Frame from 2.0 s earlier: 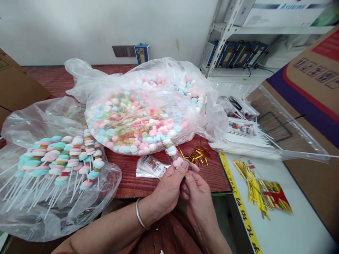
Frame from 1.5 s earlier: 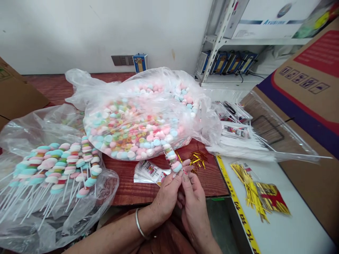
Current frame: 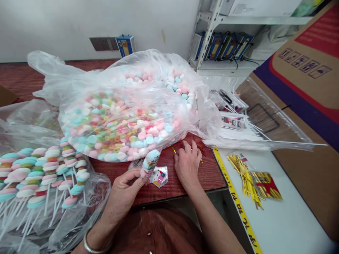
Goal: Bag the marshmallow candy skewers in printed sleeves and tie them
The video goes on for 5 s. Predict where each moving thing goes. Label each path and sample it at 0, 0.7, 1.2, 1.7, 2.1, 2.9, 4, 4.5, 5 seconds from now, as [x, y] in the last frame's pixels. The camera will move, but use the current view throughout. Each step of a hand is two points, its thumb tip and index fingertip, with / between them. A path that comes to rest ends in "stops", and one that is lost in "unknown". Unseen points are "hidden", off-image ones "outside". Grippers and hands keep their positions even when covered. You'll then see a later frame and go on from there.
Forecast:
marshmallow skewer in printed sleeve: [150, 163] [167, 161] [178, 157] [181, 150] [181, 149] [179, 149] [187, 173] outside hidden
gold twist tie: hidden [187, 151] [170, 158] [171, 163] [172, 163] [172, 164] [200, 176] hidden hidden
left hand: [148, 175]/[149, 177] [154, 170]/[158, 174] [165, 165]/[170, 158] [173, 161]/[172, 162] [172, 164]/[174, 160] [174, 166]/[178, 159] [171, 193]/[190, 189] outside outside
right hand: [177, 154]/[176, 153] [189, 162]/[188, 169] [173, 166]/[172, 172] [173, 166]/[172, 165] [176, 163]/[173, 168] [176, 166]/[172, 169] [198, 181]/[199, 184] [118, 192]/[116, 194] [157, 171]/[159, 168]

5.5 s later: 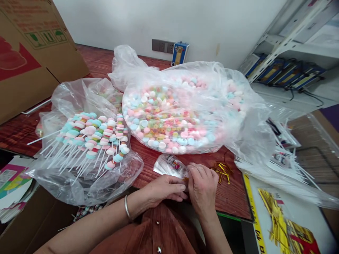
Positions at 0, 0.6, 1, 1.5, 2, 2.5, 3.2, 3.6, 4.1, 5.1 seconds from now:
clear printed sleeve: [177, 168] [176, 171] [181, 172] [171, 168] [183, 176] [167, 169] [156, 165] [165, 169] [163, 172] [164, 164]
clear printed sleeve: hidden hidden hidden hidden hidden hidden [234, 207] [243, 195] [205, 182] [191, 170]
left hand: [187, 188]/[189, 189] [178, 165]/[177, 163] [172, 169]/[165, 154] [174, 173]/[173, 170] [193, 178]/[183, 177] [172, 164]/[167, 167] [158, 156]/[154, 159] [165, 162]/[164, 161] [166, 160]/[163, 164] [165, 157]/[161, 158]
right hand: [191, 171]/[186, 168] [189, 169]/[187, 167] [206, 169]/[201, 163] [188, 185]/[185, 178] [193, 183]/[189, 185] [187, 173]/[187, 185] [223, 176]/[210, 172] [223, 182]/[225, 180] [208, 180]/[206, 188] [192, 177]/[188, 178]

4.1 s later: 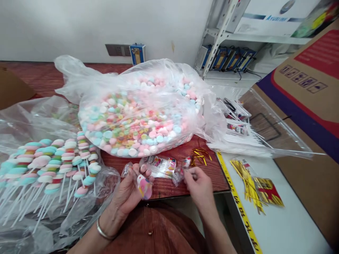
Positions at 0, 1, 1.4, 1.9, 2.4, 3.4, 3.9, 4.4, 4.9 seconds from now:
clear printed sleeve: [136, 179] [140, 169] [140, 174] outside outside [104, 170] [147, 160] [149, 163] [146, 159]
clear printed sleeve: [180, 173] [162, 167] [148, 171] [125, 179] hidden hidden hidden hidden hidden
pink and white marshmallow skewer: hidden hidden hidden hidden hidden [147, 168] [182, 172] [180, 181] [164, 181]
left hand: [137, 166]/[137, 170] [140, 162]/[137, 164] [138, 166]/[138, 167] outside outside [99, 162]/[100, 165] [145, 151]/[145, 150] [151, 154]/[149, 156] [151, 148]/[153, 149]
right hand: [185, 170]/[186, 177] [169, 172]/[166, 175] [154, 174]/[155, 165] unknown

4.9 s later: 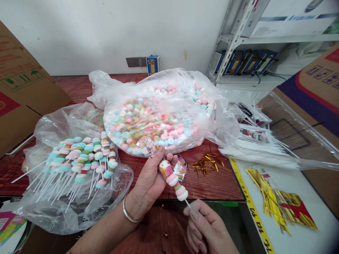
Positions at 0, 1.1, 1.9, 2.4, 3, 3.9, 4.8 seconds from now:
clear printed sleeve: [158, 158] [161, 155] [163, 153] [165, 153] [172, 159] [173, 161] [179, 165]
pink and white marshmallow skewer: [173, 180] [175, 173] [175, 170] [176, 170] [177, 168] [175, 163] [178, 162]
left hand: [163, 149]/[164, 150] [165, 145]/[170, 152] [164, 145]/[173, 154] [166, 145]/[176, 156] [174, 150]/[179, 149] [177, 149]/[180, 154] [181, 154]/[184, 161]
right hand: [192, 207]/[185, 217] [191, 199]/[189, 205] [189, 189]/[187, 201] [186, 190]/[185, 201] [188, 184]/[185, 196] [184, 182]/[184, 196] [188, 186]/[187, 193]

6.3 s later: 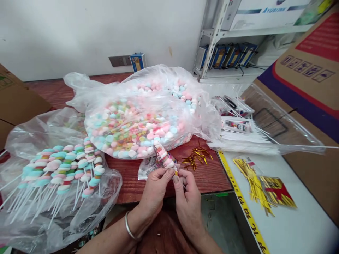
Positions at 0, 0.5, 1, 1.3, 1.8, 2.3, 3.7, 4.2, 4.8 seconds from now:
clear printed sleeve: [165, 157] [167, 155] [145, 164] [146, 168] [166, 174] [177, 164] [174, 154] [171, 185] [173, 176]
pink and white marshmallow skewer: [165, 157] [167, 155] [145, 164] [146, 168] [167, 174] [178, 164] [174, 154] [171, 185] [173, 176]
gold twist tie: hidden hidden hidden hidden [185, 168] [167, 170] [164, 168] [173, 171] [184, 174]
left hand: [176, 169]/[178, 169] [173, 173]/[176, 176] [152, 176]/[155, 177] [143, 178]/[144, 182] [147, 177]/[157, 179] [161, 175]/[169, 166] [167, 167]/[168, 168] [167, 178]/[171, 177] [166, 185]/[181, 187]
right hand: [176, 175]/[175, 179] [172, 177]/[169, 183] [173, 181]/[171, 183] [182, 171]/[182, 171] [188, 166]/[189, 171] [172, 175]/[171, 184] [167, 169]/[165, 173] [172, 176]/[172, 183] [179, 179]/[183, 188]

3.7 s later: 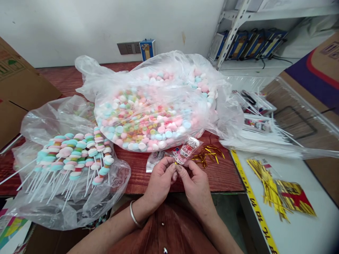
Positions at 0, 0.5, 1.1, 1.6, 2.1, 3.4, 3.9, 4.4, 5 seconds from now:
clear printed sleeve: [187, 150] [183, 182] [186, 173] hidden hidden hidden hidden hidden hidden
clear printed sleeve: hidden hidden hidden [165, 165] [168, 156] [163, 164] [158, 169] [156, 166] [153, 163]
pink and white marshmallow skewer: [187, 150] [183, 182] [186, 173] hidden hidden hidden hidden hidden hidden
gold twist tie: [176, 164] [185, 167] [197, 172] hidden hidden hidden hidden hidden hidden
pink, blue and green marshmallow skewer: hidden hidden hidden hidden hidden hidden hidden [94, 157] [141, 140]
left hand: [179, 163]/[179, 164] [180, 174]/[184, 174] [177, 181]/[193, 184] unknown
right hand: [179, 165]/[176, 169] [184, 173]/[183, 180] [193, 177]/[197, 187] [174, 167]/[173, 165] [181, 153]/[179, 150] [196, 171]/[185, 170] [178, 178]/[173, 167] [96, 175]/[98, 176] [166, 167]/[162, 162]

